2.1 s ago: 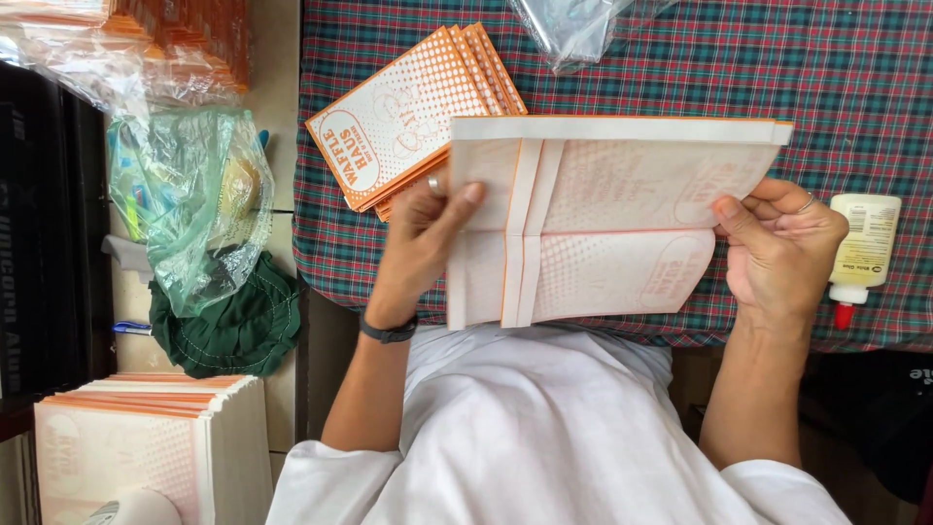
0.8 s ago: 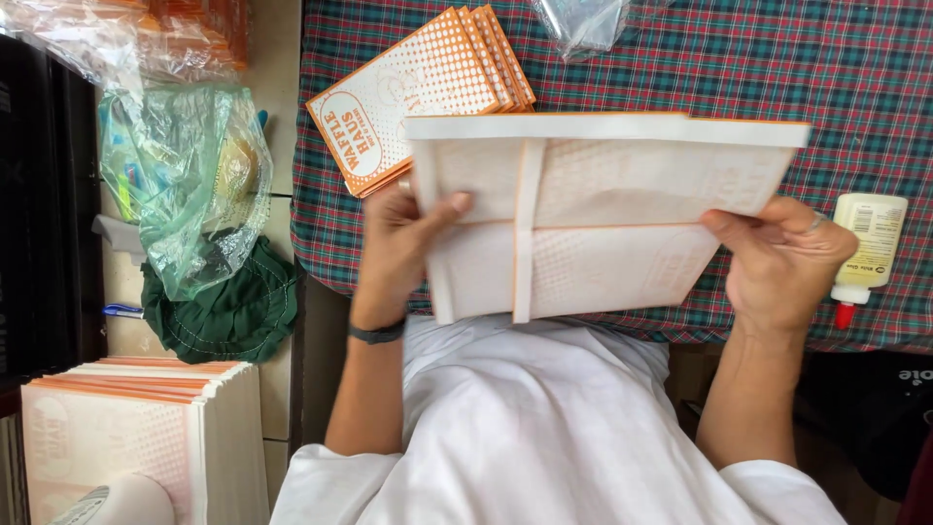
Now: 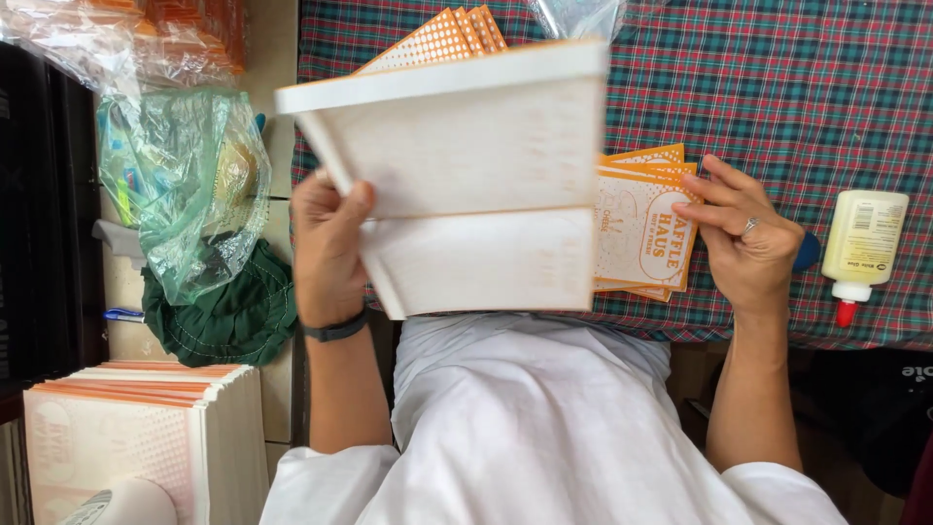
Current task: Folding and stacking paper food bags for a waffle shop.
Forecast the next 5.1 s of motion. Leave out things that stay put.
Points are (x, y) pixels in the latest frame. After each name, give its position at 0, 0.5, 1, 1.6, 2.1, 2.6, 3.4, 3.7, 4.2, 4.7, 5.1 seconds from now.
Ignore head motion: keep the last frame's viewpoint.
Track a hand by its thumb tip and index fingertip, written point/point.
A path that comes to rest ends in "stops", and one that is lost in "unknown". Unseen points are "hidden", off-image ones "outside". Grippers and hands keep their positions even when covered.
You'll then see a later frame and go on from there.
orange and white folded paper bags: (466, 190) (643, 231) (598, 236) (598, 236) (598, 236) (598, 236) hidden hidden hidden hidden hidden
orange and white folded paper bags: (423, 47) (423, 47) (423, 47) (423, 47) (397, 102) (537, 158) (595, 245) (587, 240) (362, 193) (575, 244) (467, 249)
orange and white paper bag: hidden hidden hidden hidden hidden hidden (594, 237) (593, 236) (614, 217) hidden hidden
orange and white paper bag: hidden hidden hidden hidden hidden hidden hidden hidden hidden (585, 243) (609, 241)
left hand: (365, 189)/(365, 183) (544, 189)/(586, 189) (584, 209)/(581, 146) (582, 232)/(563, 162) (451, 149)/(430, 82) (471, 211)/(427, 162) (492, 205)/(489, 231) (503, 214)/(505, 215) (285, 196)/(284, 208) (484, 215)/(484, 216) (454, 215)/(453, 219)
right hand: (688, 204)/(680, 205) (724, 213)/(726, 213) (612, 228)/(623, 167) (574, 246)/(604, 173) (618, 261)/(640, 171) (621, 230)/(660, 162) (737, 207)/(690, 247) (669, 213)/(695, 192) (701, 200)/(700, 209) (675, 220)/(719, 195) (693, 206)/(721, 196)

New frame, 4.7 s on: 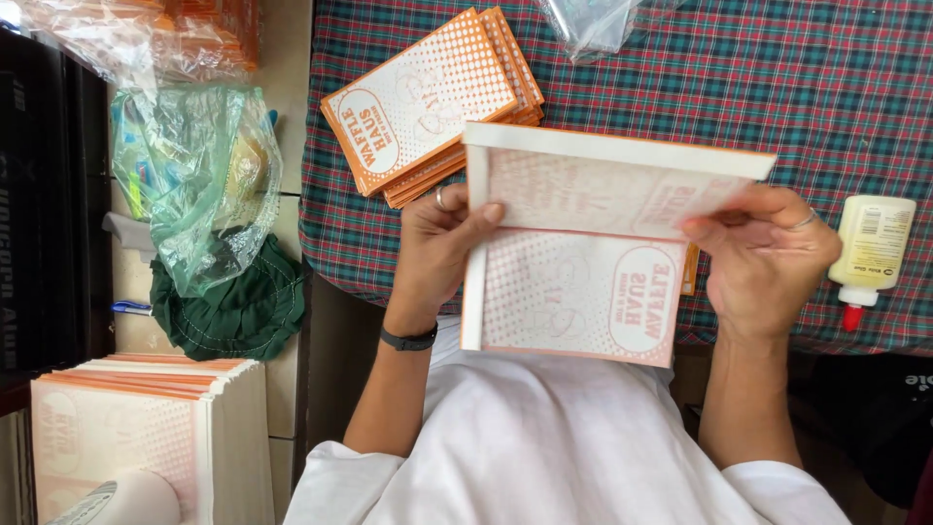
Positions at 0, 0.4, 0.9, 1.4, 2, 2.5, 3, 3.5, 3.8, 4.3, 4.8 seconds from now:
orange and white folded paper bags: (586, 241) (480, 243) (408, 222) (578, 244) (504, 241) (469, 236) (542, 240) (618, 232) (602, 242) stops
orange and white paper bag: (595, 241) (617, 240) (608, 221) hidden hidden hidden hidden hidden hidden hidden hidden
orange and white paper bag: hidden hidden hidden (606, 244) (652, 237) hidden hidden hidden hidden hidden hidden
orange and white paper bag: hidden hidden hidden hidden hidden (652, 239) (675, 248) hidden hidden hidden hidden
left hand: (496, 210)/(496, 211) (466, 210)/(464, 214) (308, 203)/(311, 219) (479, 206)/(480, 211) (408, 206)/(396, 226) (415, 199)/(409, 213) (445, 195)/(422, 222) (517, 174)/(570, 175) (595, 214)/(606, 154) (590, 225)/(586, 160) (502, 116)/(468, 36)
right hand: (684, 220)/(729, 195) (702, 207)/(731, 197) (699, 212)/(687, 222) (689, 224)/(719, 194) (689, 223)/(688, 206) (731, 215)/(767, 205) (744, 251)/(727, 179) (707, 218)/(703, 220) (630, 241)/(648, 179) (582, 247)/(617, 174) (600, 266)/(635, 179)

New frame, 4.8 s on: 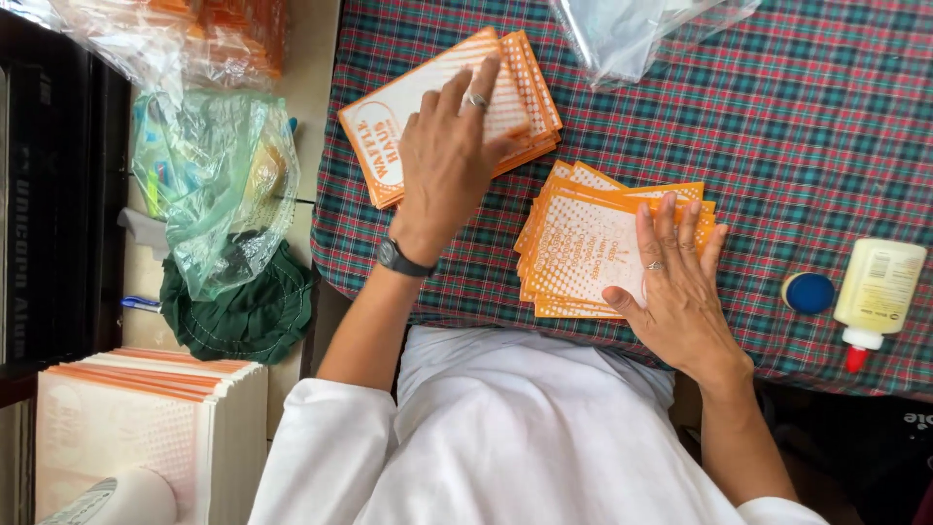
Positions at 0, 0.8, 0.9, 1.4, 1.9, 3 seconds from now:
orange and white folded paper bags: (433, 117) (542, 207) (524, 212) (596, 266) (453, 223) (435, 245)
orange and white paper bag: hidden (540, 199) (522, 204) (603, 260) (660, 256) hidden
left hand: (519, 138)/(491, 61) (365, 334)/(375, 222) (245, 266)/(395, 168) (502, 218)/(517, 234) (369, 196)/(369, 214) (344, 202)/(347, 226)
right hand: (607, 293)/(647, 210) (620, 240)/(640, 229) (651, 258)/(665, 221) (673, 243)/(708, 229) (733, 245)/(766, 229) (740, 245)/(746, 250)

